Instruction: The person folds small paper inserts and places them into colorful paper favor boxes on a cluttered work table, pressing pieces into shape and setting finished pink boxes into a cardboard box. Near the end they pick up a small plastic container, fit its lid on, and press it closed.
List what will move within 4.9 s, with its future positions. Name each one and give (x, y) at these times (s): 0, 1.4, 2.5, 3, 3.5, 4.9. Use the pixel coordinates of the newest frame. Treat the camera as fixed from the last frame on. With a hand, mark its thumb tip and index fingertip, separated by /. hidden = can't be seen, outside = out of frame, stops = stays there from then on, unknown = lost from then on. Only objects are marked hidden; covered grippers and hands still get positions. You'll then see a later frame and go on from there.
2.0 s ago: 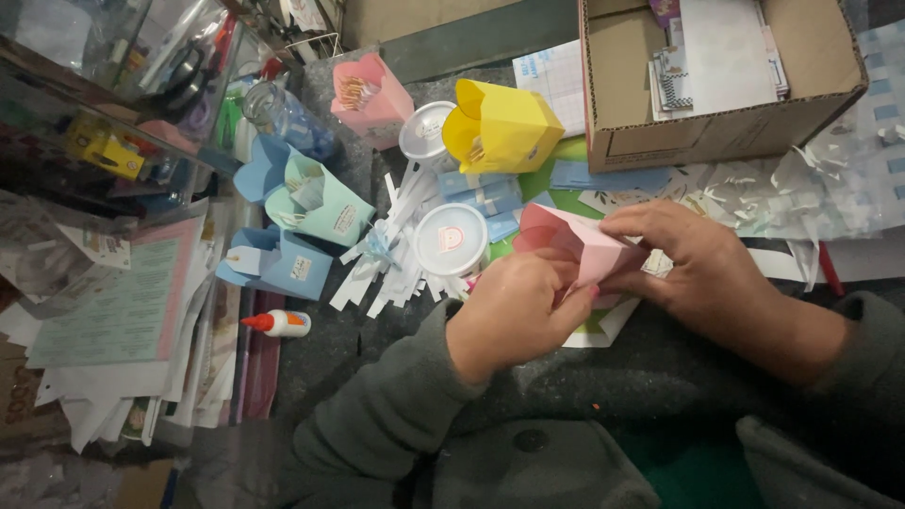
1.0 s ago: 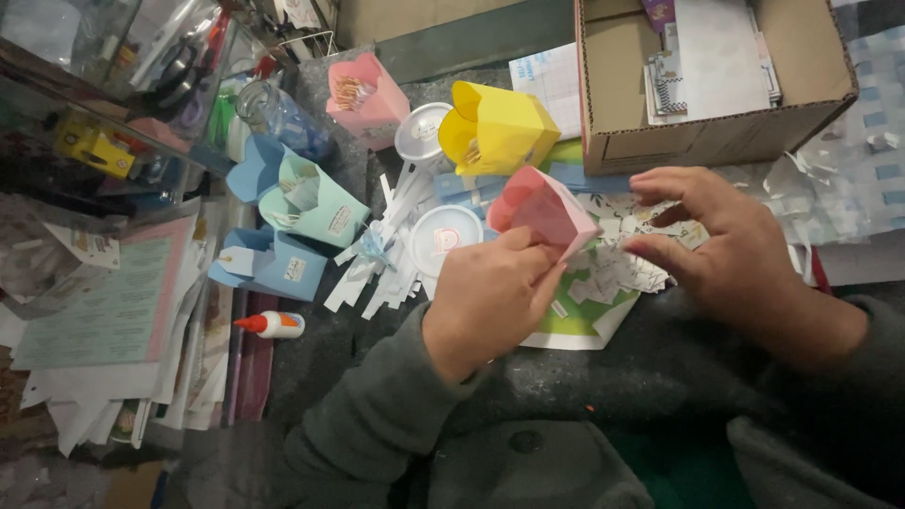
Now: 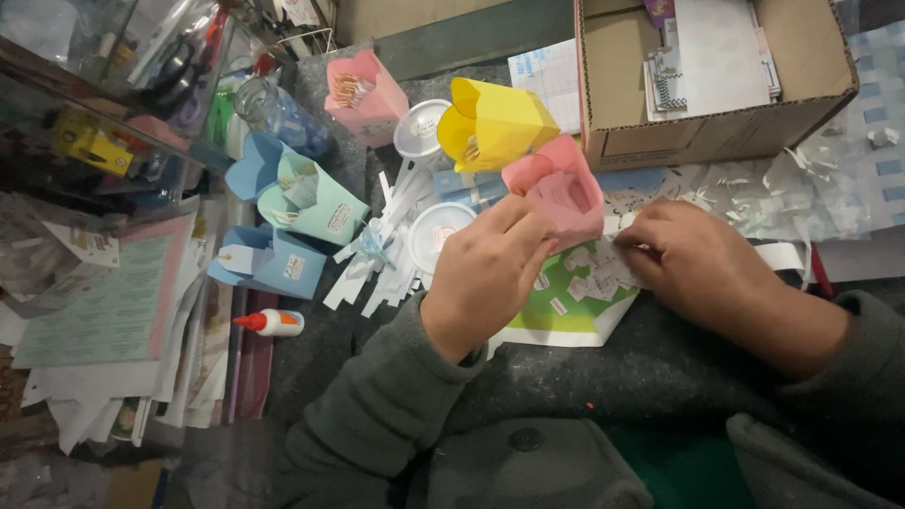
left hand: (551, 245)/(550, 236) (563, 293)/(557, 282) (565, 300)/(564, 287) (565, 292)/(559, 292) (555, 302)/(557, 291) (589, 293)/(597, 304)
right hand: (627, 259)/(627, 250) (634, 257)/(631, 246) (606, 291)/(604, 251) (613, 286)/(608, 269) (614, 275)/(611, 258) (625, 306)/(603, 289)

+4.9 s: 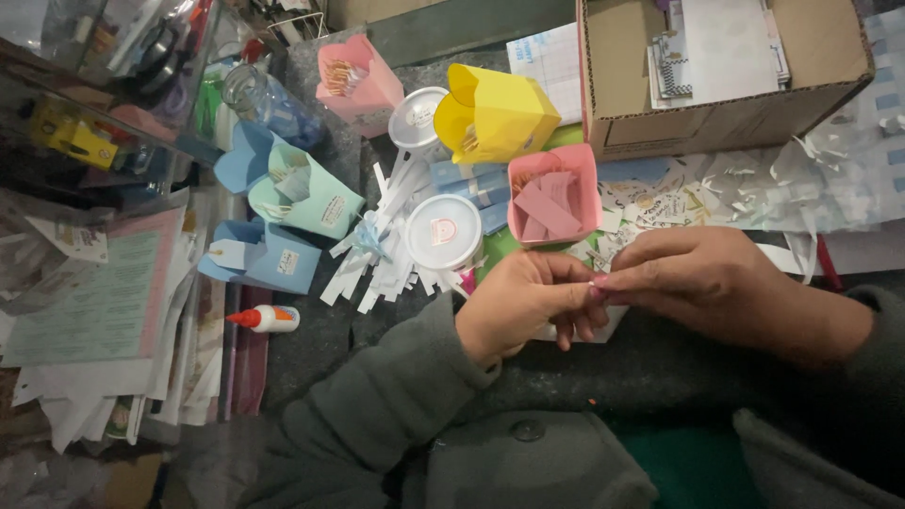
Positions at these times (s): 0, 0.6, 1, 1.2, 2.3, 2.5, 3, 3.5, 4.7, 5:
small paper sticker: (594, 286) (598, 280) (599, 281) (602, 280) (574, 285) hidden hidden hidden hidden hidden
left hand: (593, 290)/(600, 301) (587, 282)/(597, 287) (591, 289)/(601, 294) (592, 287)/(611, 291) (553, 277)/(570, 271) (544, 271)/(558, 264) (601, 342)/(591, 331) (604, 341)/(599, 329) (607, 293)/(598, 267) (597, 286)/(595, 273)
right hand: (630, 304)/(608, 287) (623, 296)/(613, 276) (621, 313)/(608, 287) (625, 309)/(611, 278) (771, 177)/(770, 170) (788, 166)/(791, 163) (640, 230)/(637, 201) (630, 230)/(628, 209) (640, 256)/(634, 271) (621, 273)/(615, 282)

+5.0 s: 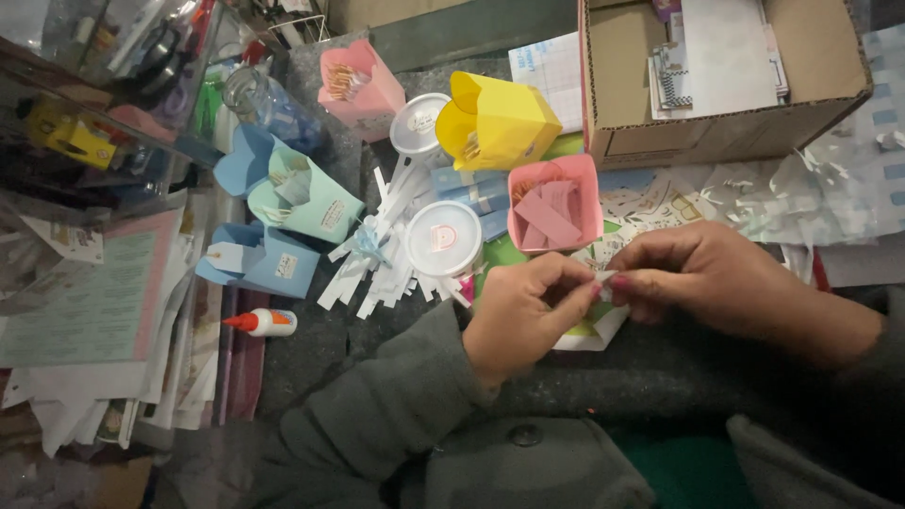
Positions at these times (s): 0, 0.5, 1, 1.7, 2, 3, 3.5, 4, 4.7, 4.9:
pink paper favor box: (553, 204) (553, 204) (553, 204) (553, 204) (553, 204) (552, 202) (557, 232) (555, 204) (561, 212) (557, 212)
small paper sticker: (605, 279) (608, 282) (615, 267) (630, 240) (636, 223) (639, 216) (636, 217) stops
left hand: (594, 293)/(592, 280) (597, 303)/(595, 288) (581, 297)/(579, 294) (597, 330)/(601, 319) (586, 338)/(610, 330) (587, 287)/(565, 239) (537, 260)/(515, 242) (510, 239)/(505, 224) (515, 244)/(513, 219) (510, 255)/(523, 202)
right hand: (618, 280)/(612, 289) (621, 290)/(607, 282) (632, 271)/(612, 259) (650, 248)/(626, 236) (654, 233)/(640, 220) (653, 230)/(632, 212) (652, 229)/(631, 217) (655, 225)/(640, 220) (649, 230)/(636, 226) (649, 229)/(636, 228)

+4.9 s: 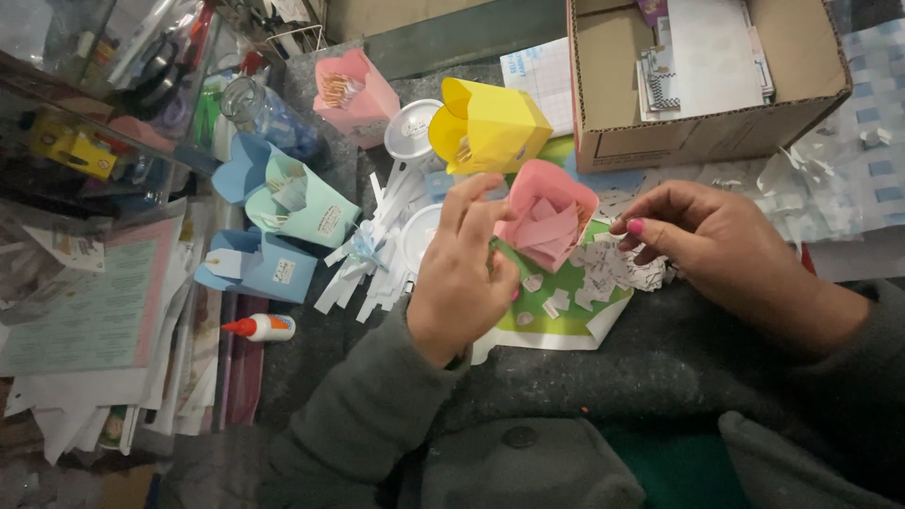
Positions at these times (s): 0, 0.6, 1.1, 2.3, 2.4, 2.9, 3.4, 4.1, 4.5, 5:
pink paper favor box: (546, 213) (547, 209) (555, 211) outside outside outside (639, 19) (641, 10) (624, 12) (624, 12)
round lidded plastic container with pink sticker: (420, 238) (420, 238) (420, 238) (420, 238) (420, 238) (420, 238) (420, 238) (420, 238) (420, 238) (436, 248)
left hand: (500, 256)/(511, 205) (574, 288)/(560, 236) (549, 273)/(548, 263) outside outside outside outside outside (578, 54)/(584, 9) (463, 272)/(460, 186)
right hand: (638, 229)/(626, 228) (637, 231)/(624, 227) (637, 230)/(623, 226) (631, 230)/(617, 224) (629, 230)/(617, 227) (622, 236)/(616, 229) (626, 233)/(617, 226) (629, 233)/(615, 225) (637, 216)/(623, 210) (650, 204)/(639, 201)

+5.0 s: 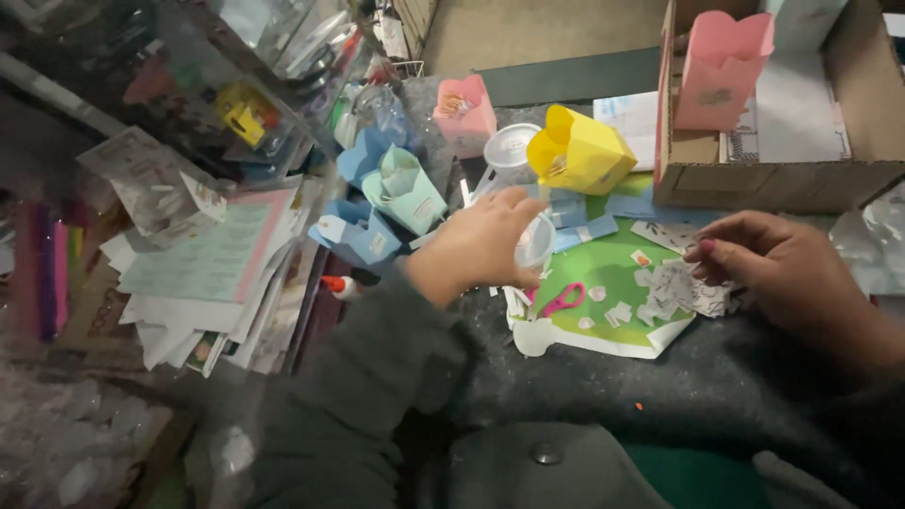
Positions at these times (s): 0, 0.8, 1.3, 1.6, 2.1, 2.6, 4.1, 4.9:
round lidded plastic container with pink sticker: (533, 240) (562, 260) (576, 260) (578, 258) (574, 250) (570, 246) (603, 239) (603, 239)
left hand: (536, 279)/(543, 205) (541, 293)/(578, 223) (566, 301)/(603, 229) (567, 300)/(604, 228) (569, 271)/(598, 209) (574, 268)/(583, 213) (575, 311)/(576, 300) (576, 323)/(573, 326)
right hand: (714, 245)/(702, 242) (693, 269)/(680, 266) (692, 271)/(678, 258) (692, 274)/(674, 261) (702, 275)/(676, 258) (702, 267)/(688, 258) (707, 271)/(707, 256) (694, 276)/(698, 260)

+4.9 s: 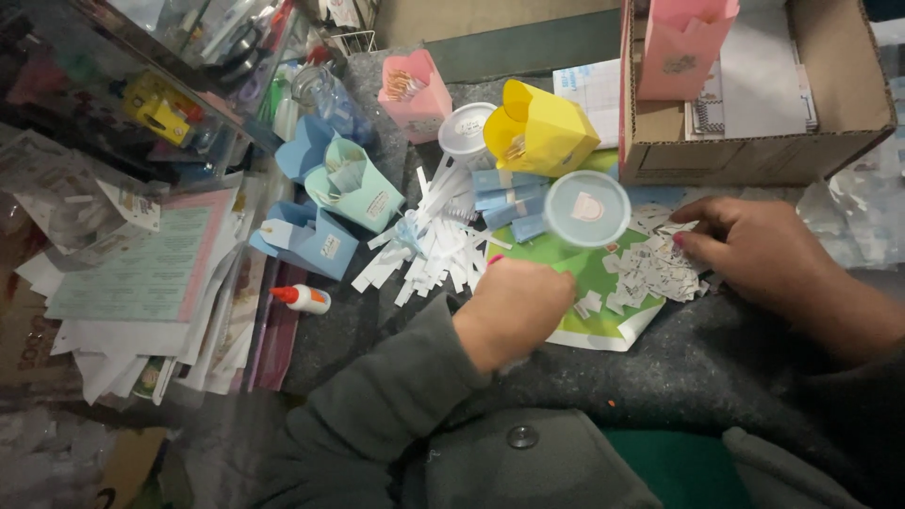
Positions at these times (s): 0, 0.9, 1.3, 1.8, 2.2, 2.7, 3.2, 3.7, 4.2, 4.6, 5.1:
left hand: (556, 298)/(552, 300) (595, 306)/(635, 280) (616, 294)/(626, 275) (631, 278)/(628, 265) (624, 277)/(631, 276) (621, 276)/(630, 275) (622, 279)/(630, 275) stops
right hand: (675, 244)/(679, 226) (638, 293)/(622, 288) (648, 276)/(639, 274) (653, 283)/(641, 261) (653, 285)/(638, 265) (656, 287)/(639, 270) stops

